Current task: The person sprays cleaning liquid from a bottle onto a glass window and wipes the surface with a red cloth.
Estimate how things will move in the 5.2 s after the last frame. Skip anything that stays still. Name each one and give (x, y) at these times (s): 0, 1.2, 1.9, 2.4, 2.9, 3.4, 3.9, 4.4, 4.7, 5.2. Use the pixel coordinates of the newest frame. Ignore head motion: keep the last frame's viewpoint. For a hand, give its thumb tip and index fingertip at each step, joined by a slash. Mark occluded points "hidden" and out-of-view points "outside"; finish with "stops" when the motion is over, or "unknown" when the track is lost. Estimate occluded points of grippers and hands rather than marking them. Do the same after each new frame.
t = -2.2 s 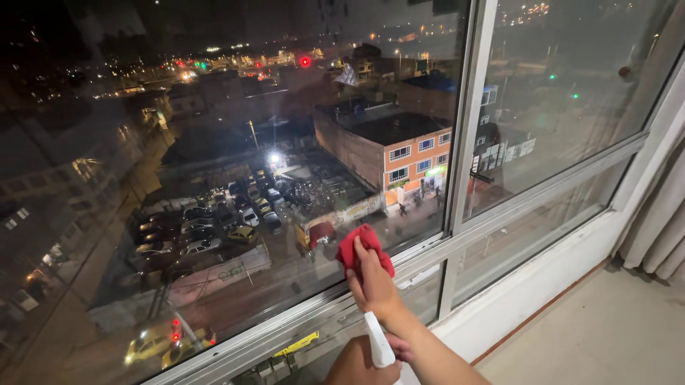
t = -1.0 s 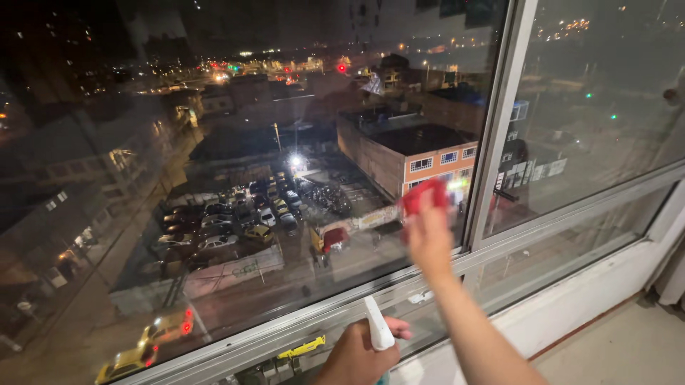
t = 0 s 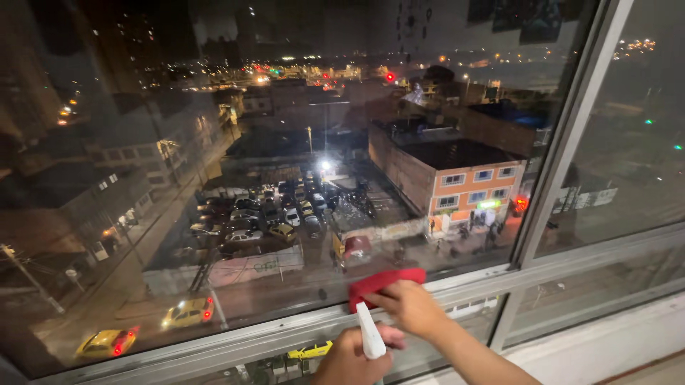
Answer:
red cloth: (383, 286) (338, 204) (328, 174) (331, 258) (224, 211) (283, 186) (194, 269) (184, 171) (146, 230) (175, 292)
spray bottle with white nozzle: (372, 342) (310, 343) (306, 349) (294, 349) (276, 349) (267, 354) (257, 360) (254, 366) (239, 380) (240, 383)
left hand: (387, 351)/(400, 338) (320, 349)/(335, 327) (316, 357)/(329, 333) (303, 355)/(317, 331) (284, 357)/(299, 329) (275, 359)/(289, 335) (264, 364)/(278, 336) (272, 369)/(276, 342) (252, 384)/(265, 358) outside/(262, 354)
right hand: (377, 305)/(364, 295) (317, 206)/(334, 234) (323, 192)/(306, 172) (334, 278)/(316, 270) (231, 236)/(190, 224) (289, 203)/(251, 192) (190, 284)/(165, 285) (172, 192)/(143, 175) (149, 253)/(106, 247) (175, 314)/(159, 312)

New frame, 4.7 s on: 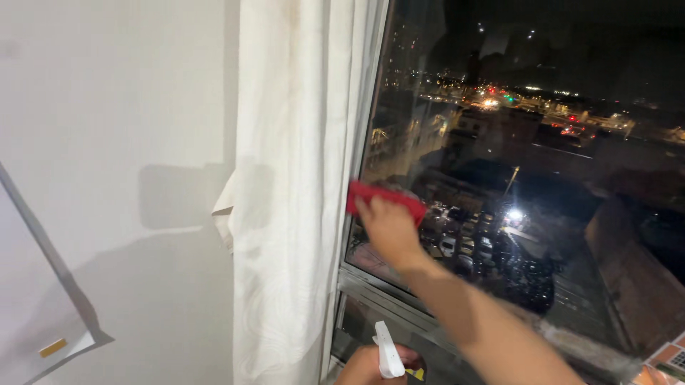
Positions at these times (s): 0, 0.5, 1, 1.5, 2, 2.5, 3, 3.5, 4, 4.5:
red cloth: (385, 200) (370, 255) (359, 268) (360, 282) (436, 322) (516, 370) outside outside outside outside
spray bottle with white nozzle: (391, 361) (389, 364) (370, 368) (358, 378) outside outside outside outside outside outside
left hand: (399, 376)/(419, 363) (401, 379)/(415, 357) (390, 381)/(400, 361) outside/(390, 375) outside outside outside outside outside outside
right hand: (378, 218)/(359, 198) (363, 271)/(354, 262) (346, 282)/(339, 270) (359, 292)/(346, 274) (430, 331)/(411, 316) (505, 374)/(491, 352) outside outside outside outside

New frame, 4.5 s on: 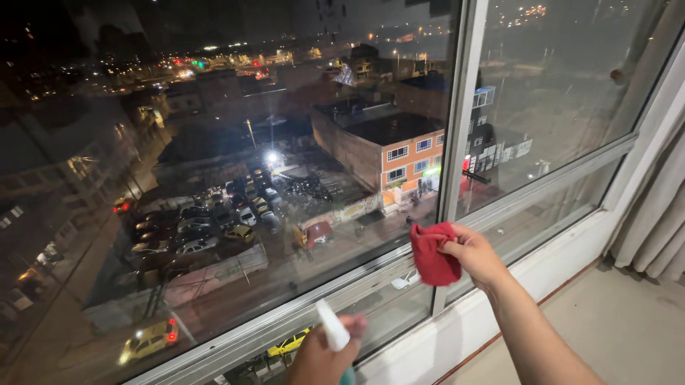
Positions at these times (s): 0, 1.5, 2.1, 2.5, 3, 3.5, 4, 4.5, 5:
red cloth: (435, 253) (395, 326) (494, 206) (470, 226) (470, 229) (467, 234) (421, 258) (340, 295) (301, 313)
spray bottle with white nozzle: (338, 342) (361, 324) (364, 336) (367, 344) (376, 352) (374, 350) (365, 354) (309, 356) (264, 369)
left hand: (361, 332)/(362, 316) (383, 311)/(376, 319) (385, 329)/(386, 326) (388, 345)/(390, 339) (398, 352)/(399, 347) (394, 351)/(397, 345) (386, 354)/(389, 348) (323, 356)/(330, 341) (274, 364)/(283, 342)
right hand: (437, 244)/(427, 233) (397, 303)/(415, 305) (463, 222)/(461, 208) (449, 243)/(440, 240) (445, 240)/(440, 242) (436, 244)/(432, 245) (394, 269)/(387, 270) (313, 308)/(306, 311) (275, 326)/(269, 333)

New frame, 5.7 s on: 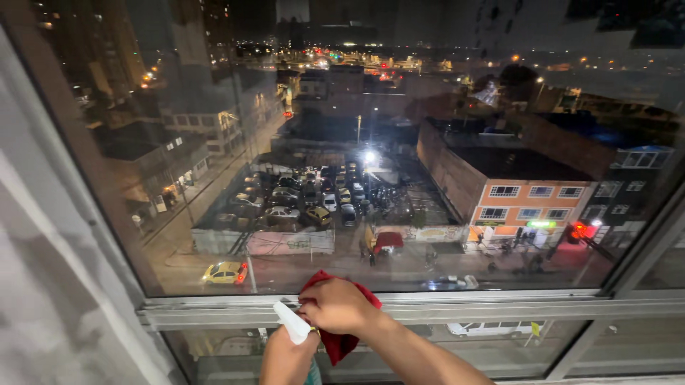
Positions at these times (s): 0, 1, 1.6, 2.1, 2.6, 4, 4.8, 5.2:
red cloth: (339, 310) (269, 313) (242, 308) (232, 309) (228, 306) (320, 304) (367, 297) (391, 297)
spray bottle with white nozzle: (301, 341) (234, 350) (216, 349) (205, 350) (204, 357) (307, 341) (355, 342) (376, 341)
left hand: (312, 335)/(308, 340) (247, 333)/(247, 338) (226, 327)/(228, 337) (216, 324)/(219, 328) (215, 327)/(222, 331) (316, 337)/(316, 337) (360, 337)/(360, 341) (385, 336)/(380, 340)
right hand: (307, 303)/(308, 312) (238, 298)/(240, 306) (213, 295)/(217, 304) (202, 296)/(203, 302) (201, 306)/(197, 313) (295, 296)/(283, 306) (341, 311)/(330, 294) (369, 291)/(355, 294)

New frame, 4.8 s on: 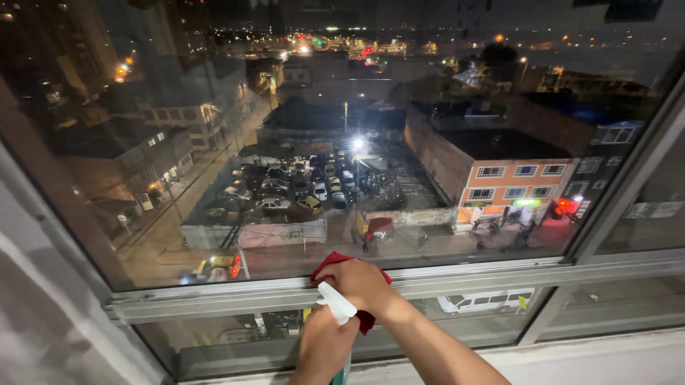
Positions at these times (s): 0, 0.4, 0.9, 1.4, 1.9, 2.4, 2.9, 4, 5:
red cloth: (351, 282) (374, 281) (396, 279) (405, 280) (405, 278) (405, 266) (402, 256) (501, 244) (560, 235)
spray bottle with white nozzle: (341, 326) (362, 324) (385, 324) (391, 325) (392, 323) (389, 311) (386, 306) (411, 312) (397, 315)
left hand: (347, 321)/(347, 324) (371, 318)/(366, 322) (390, 317)/(385, 321) (399, 317)/(396, 320) (398, 316)/(394, 320) (406, 299)/(391, 301) (397, 296)/(390, 297) (430, 304)/(414, 287) (410, 305)/(407, 279)
right hand: (326, 297)/(316, 282) (353, 277)/(339, 280) (377, 279)/(362, 279) (385, 279)/(371, 280) (384, 275)/(373, 276) (379, 266)/(368, 265) (373, 257)/(363, 258) (480, 245)/(467, 243) (528, 241)/(524, 239)

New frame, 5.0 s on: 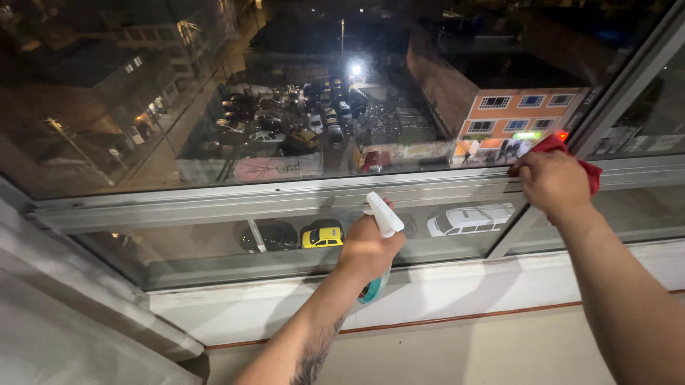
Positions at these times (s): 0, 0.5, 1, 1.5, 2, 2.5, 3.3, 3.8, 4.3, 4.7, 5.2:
red cloth: (557, 163) (453, 167) (353, 171) (284, 182) (232, 185) (231, 186) (163, 188) (140, 192) (162, 197) (250, 188) (341, 178)
spray bottle with white nozzle: (381, 242) (349, 242) (305, 247) (263, 252) (216, 257) (220, 262) (194, 277) (180, 289) (182, 292) (220, 278) (270, 261)
left hand: (394, 232)/(393, 207) (365, 232)/(355, 213) (321, 233)/(314, 224) (274, 238)/(272, 238) (232, 237)/(231, 229) (229, 246)/(230, 239) (204, 260)/(200, 259) (186, 270)/(182, 262) (190, 276)/(189, 271) (228, 258)/(220, 237) (283, 249)/(270, 214)
right hand: (522, 170)/(518, 168) (420, 180)/(408, 169) (322, 190)/(310, 177) (246, 186)/(237, 175) (189, 188)/(185, 184) (198, 212)/(187, 187) (166, 210)/(146, 199) (126, 210)/(104, 205) (153, 220)/(139, 210) (238, 216)/(225, 198) (327, 201)/(319, 184)

